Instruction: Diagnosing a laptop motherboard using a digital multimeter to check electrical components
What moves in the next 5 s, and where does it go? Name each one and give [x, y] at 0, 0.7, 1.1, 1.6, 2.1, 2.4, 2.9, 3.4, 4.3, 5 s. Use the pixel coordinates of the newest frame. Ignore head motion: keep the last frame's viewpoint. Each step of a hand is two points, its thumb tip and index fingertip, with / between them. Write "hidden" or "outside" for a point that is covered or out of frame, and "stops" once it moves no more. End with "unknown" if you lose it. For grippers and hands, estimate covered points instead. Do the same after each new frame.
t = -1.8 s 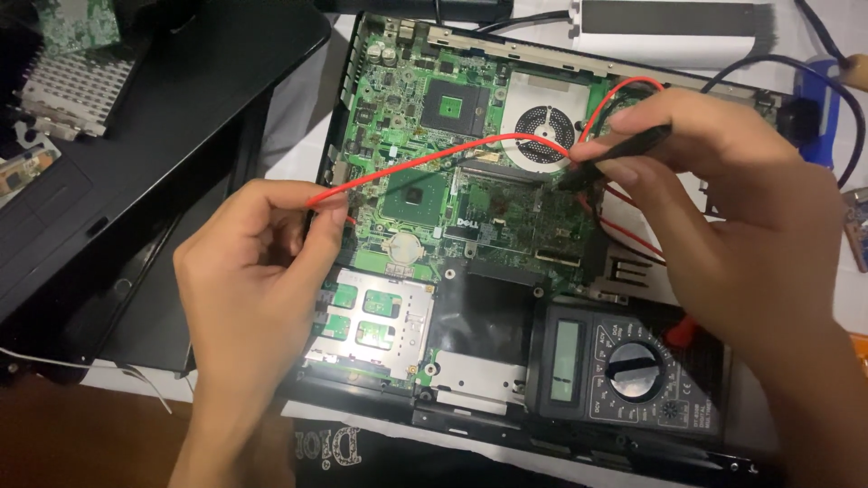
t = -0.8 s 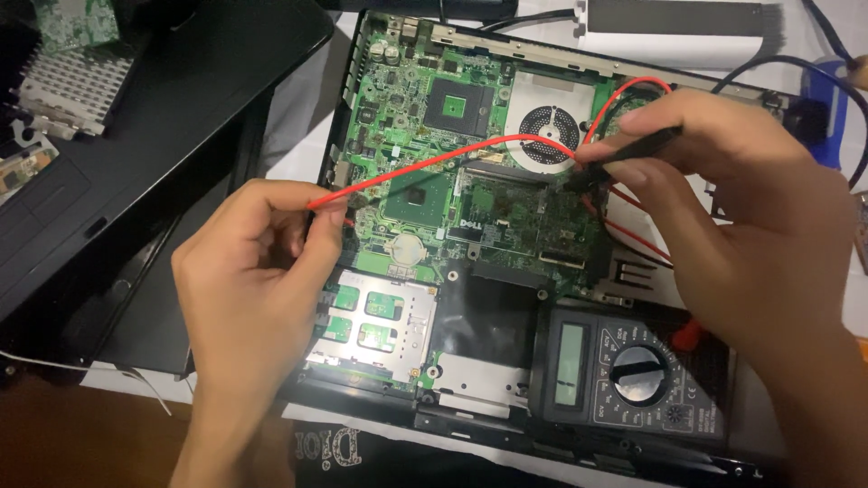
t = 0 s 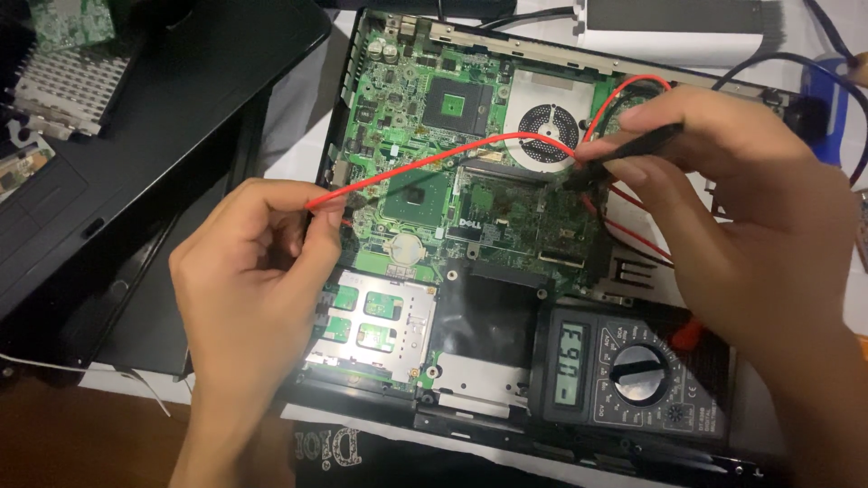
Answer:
red multimeter probe: [317, 209] [318, 209] [319, 209] [318, 207] [316, 207] [294, 202] [310, 219] [309, 212] stops
left hand: [329, 207]/[335, 211] [329, 208]/[338, 209] [330, 208]/[336, 208] [329, 205]/[336, 210] [329, 207]/[335, 207] [301, 196]/[310, 198] [317, 206]/[334, 200] [316, 206]/[331, 199] [316, 202]/[324, 199] [315, 203]/[310, 185]

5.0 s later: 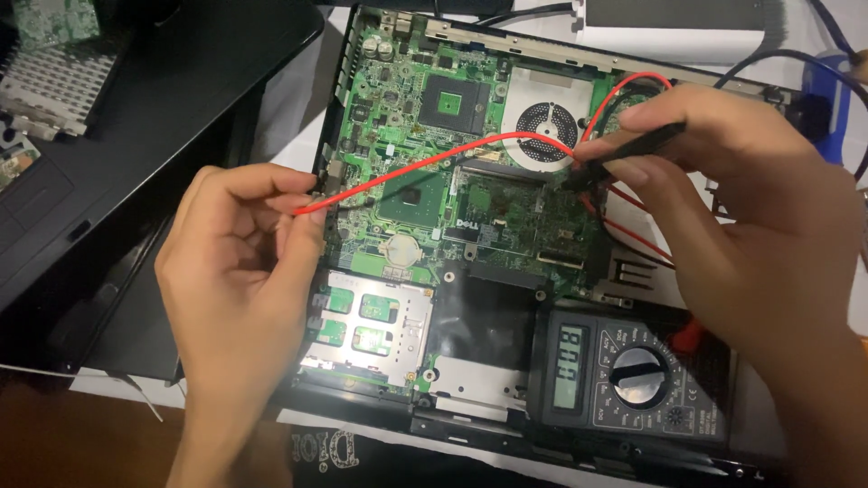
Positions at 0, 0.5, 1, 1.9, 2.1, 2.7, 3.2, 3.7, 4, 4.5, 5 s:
red multimeter probe: [301, 211] [300, 211] [301, 213] [297, 217] [299, 219] [313, 224] [310, 215] [310, 217] [311, 218] [330, 224] [359, 239]
left hand: [309, 204]/[304, 185] [310, 203]/[305, 184] [305, 206]/[305, 186] [311, 211]/[315, 221] [315, 211]/[324, 212] [324, 215]/[332, 192] [323, 212]/[327, 191] [326, 212]/[330, 195] [327, 214]/[329, 196] [351, 225]/[341, 215] [381, 240]/[362, 225]

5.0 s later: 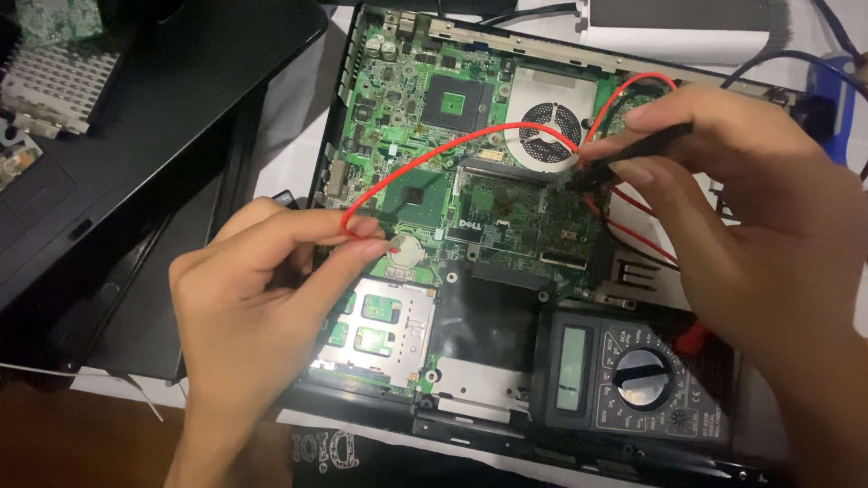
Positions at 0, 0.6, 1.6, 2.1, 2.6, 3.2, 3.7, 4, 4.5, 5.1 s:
red multimeter probe: [361, 239] [362, 238] [396, 243] stops
left hand: [383, 240]/[364, 225] [386, 242]/[366, 222] [421, 248]/[411, 242] [415, 249]/[406, 251] [416, 249]/[409, 261] [423, 247]/[400, 266] [424, 248]/[403, 264] [419, 247]/[399, 267] [415, 245]/[399, 263] [418, 246]/[402, 261]

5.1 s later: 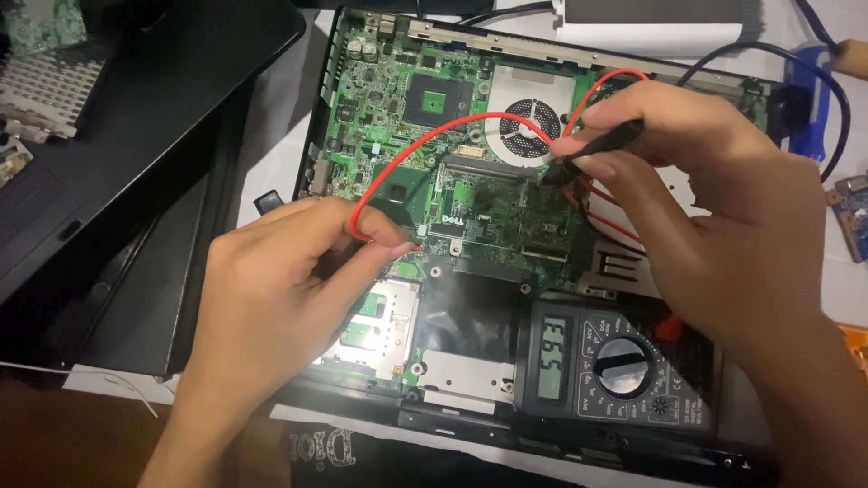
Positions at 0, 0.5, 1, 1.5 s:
red multimeter probe: [381, 241] [381, 242] [328, 271] [332, 309]
left hand: [399, 241]/[383, 255] [398, 241]/[382, 255] [347, 283]/[333, 242] [340, 321]/[345, 301]

